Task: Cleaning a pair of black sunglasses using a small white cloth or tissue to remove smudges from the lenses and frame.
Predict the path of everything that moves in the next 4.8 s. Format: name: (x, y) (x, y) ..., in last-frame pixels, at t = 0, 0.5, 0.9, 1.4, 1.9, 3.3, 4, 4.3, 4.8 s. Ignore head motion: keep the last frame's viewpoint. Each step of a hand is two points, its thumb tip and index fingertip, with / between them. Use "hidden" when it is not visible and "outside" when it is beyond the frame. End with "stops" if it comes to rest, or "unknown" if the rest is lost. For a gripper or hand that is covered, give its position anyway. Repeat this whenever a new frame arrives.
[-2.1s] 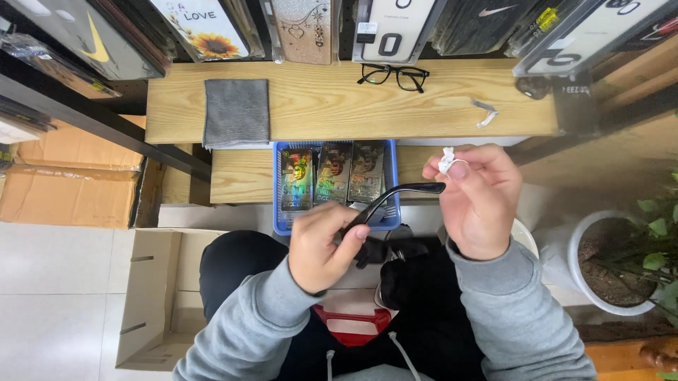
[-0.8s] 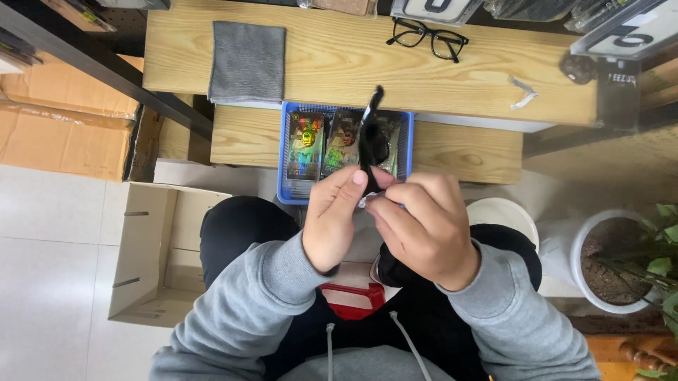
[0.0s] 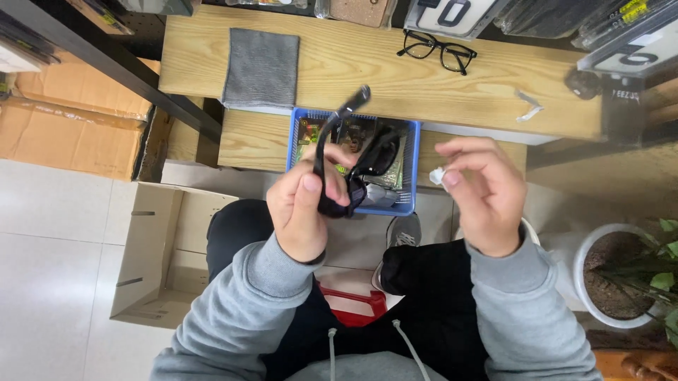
black sunglasses: (355, 171) (379, 198) (379, 204) (411, 176) (396, 191) (362, 180) (369, 179) (347, 166) (339, 162)
small white cleaning wipe: (438, 176) (464, 182) hidden hidden hidden (435, 161) (418, 155) (448, 135) (413, 167)
left hand: (307, 175)/(338, 201) (351, 258)/(354, 252) (364, 272)/(353, 248) (343, 220)/(353, 207) (359, 206)/(358, 138) (365, 175)/(383, 173) (373, 172)/(390, 176) (350, 163)/(354, 171) (338, 164)/(345, 163)
right hand: (447, 166)/(445, 171) (465, 176)/(454, 182) (410, 186)/(402, 178) (492, 213)/(504, 194) (479, 243)/(500, 229) (425, 168)/(431, 134) (424, 162)/(427, 152) (462, 139)/(460, 130) (424, 163)/(421, 154)

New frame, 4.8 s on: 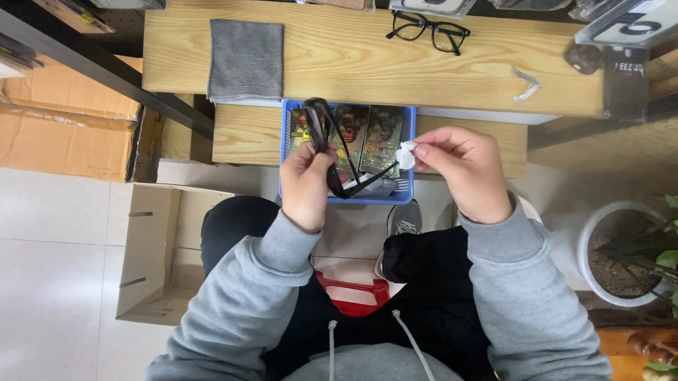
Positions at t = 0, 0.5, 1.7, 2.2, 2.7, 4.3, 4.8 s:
black sunglasses: (331, 153) (372, 165) (366, 161) (351, 164) (325, 158) (348, 187) (342, 186)
small white cleaning wipe: (406, 156) (387, 182) (398, 185) (409, 164) (373, 154) hidden (393, 210)
left hand: (329, 155)/(336, 154) (376, 174)/(381, 169) (366, 172)/(372, 164) (356, 166)/(364, 171) (372, 172)/(341, 180) (377, 212)/(349, 212) (393, 227)/(348, 207)
right hand: (417, 150)/(414, 141) (388, 179)/(390, 168) (408, 166)/(409, 139) (425, 178)/(433, 130) (390, 180)/(407, 138) unknown

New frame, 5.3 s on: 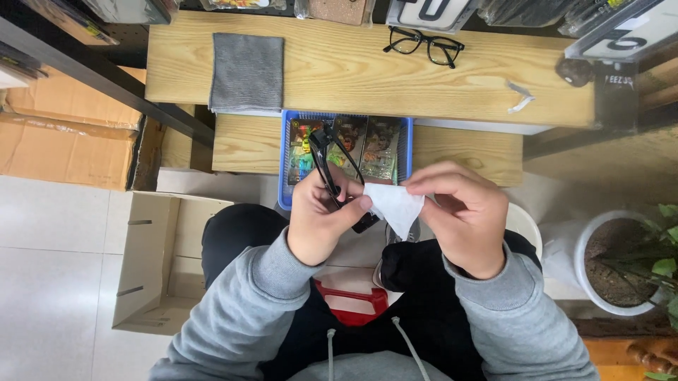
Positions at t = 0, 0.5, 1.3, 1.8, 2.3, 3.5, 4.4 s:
black sunglasses: (335, 176) (335, 176) (326, 187) (350, 217) (352, 205) (368, 214) (383, 231)
small white cleaning wipe: (395, 206) (387, 211) (397, 194) (409, 174) (424, 180) (403, 182) (400, 196)
left hand: (373, 199)/(344, 201) (381, 199)/(351, 201) (349, 182)/(342, 180) (384, 226)/(381, 205) (311, 222)/(362, 175) (383, 250)/(366, 249) (375, 221)/(395, 246)
right hand: (405, 193)/(406, 188) (402, 195)/(400, 204) (393, 199)/(401, 187) (400, 176)/(405, 170) (420, 176)/(424, 172) (400, 199)/(390, 182) (393, 200)/(392, 203)

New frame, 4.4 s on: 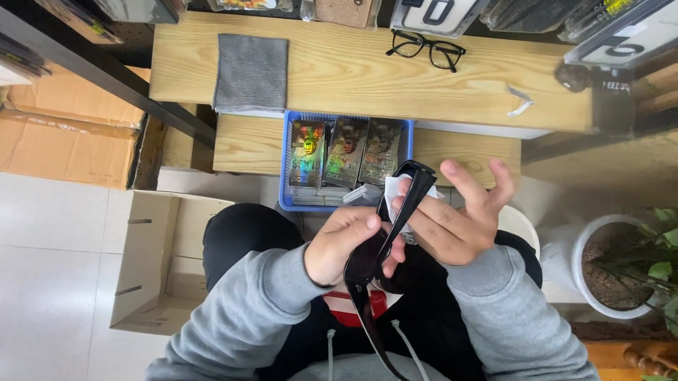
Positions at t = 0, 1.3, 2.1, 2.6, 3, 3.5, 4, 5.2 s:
black sunglasses: (386, 231) (374, 235) (368, 237) (367, 240) (367, 241) (369, 243) (370, 236) (390, 248)
small white cleaning wipe: (403, 196) (388, 204) (393, 212) (394, 215) (396, 220) (397, 217) (392, 204) (401, 213)
left hand: (378, 220)/(397, 245) (371, 221)/(385, 255) (359, 221)/(375, 261) (363, 230)/(376, 268) (361, 229)/(373, 265) (366, 230)/(379, 265) (365, 221)/(380, 257) (385, 231)/(402, 262)
right hand: (396, 199)/(395, 202) (386, 223)/(382, 209) (394, 228)/(389, 224) (414, 258)/(394, 229) (425, 261)/(387, 234) (413, 261)/(379, 229) (412, 258)/(383, 206) (431, 209)/(422, 204)

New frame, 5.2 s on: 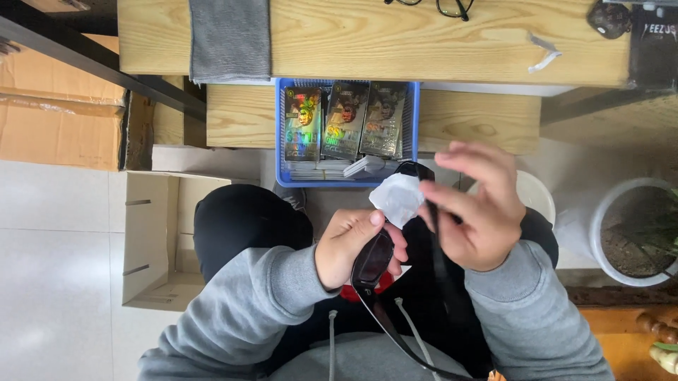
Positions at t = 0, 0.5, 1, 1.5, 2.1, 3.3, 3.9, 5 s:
black sunglasses: (388, 233) (388, 243) (398, 263) (397, 255) (391, 258) (391, 261) (393, 264) (385, 261)
small white cleaning wipe: (397, 198) (399, 207) (405, 226) (391, 215) (374, 234) (383, 228) (377, 227) (401, 233)
left hand: (381, 214)/(402, 247) (392, 224)/(411, 235) (390, 254)/(405, 203) (389, 252)/(398, 186) (370, 268)/(393, 196) (375, 273)/(400, 219) (379, 277)/(394, 263) (368, 263)/(381, 264)
right hand: (433, 192)/(422, 186) (428, 176)/(417, 178) (444, 196)/(441, 184) (414, 235)/(404, 214) (394, 309)/(375, 239) (389, 296)/(383, 231) (394, 303)/(378, 231) (410, 279)/(404, 235)

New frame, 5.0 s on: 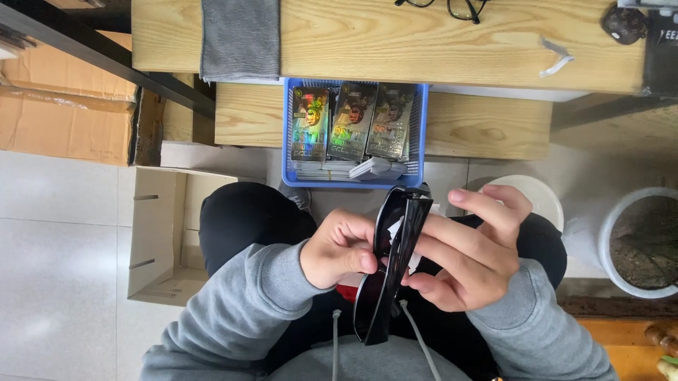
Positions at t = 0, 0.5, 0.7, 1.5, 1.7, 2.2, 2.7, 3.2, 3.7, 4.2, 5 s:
black sunglasses: (390, 262) (385, 260) (385, 250) (535, 256) (491, 190) (418, 118) (400, 177) (421, 201) (417, 231) (415, 228) (422, 200)
small white cleaning wipe: (407, 235) (388, 230) (396, 222) (516, 196) (535, 122) (492, 117) (499, 143) (507, 172) hidden hidden (488, 168)
left hand: (373, 264)/(385, 265) (369, 258)/(380, 260) (376, 245)/(378, 248) (532, 252)/(499, 257) (485, 233)/(448, 221) (402, 145)/(386, 132) (388, 173)/(393, 188) (403, 192)/(418, 219) (407, 211)/(428, 229) (408, 201)/(406, 228) (408, 193)/(433, 214)
right hand: (415, 282)/(410, 237) (419, 304)/(392, 239) (414, 286)/(400, 230) (502, 213)/(504, 199) (528, 140)/(531, 126) (468, 132)/(511, 68) (484, 153)/(473, 175) (500, 192)/(459, 189) (486, 200)/(451, 190) (462, 218)/(436, 203) (446, 183)/(434, 158)

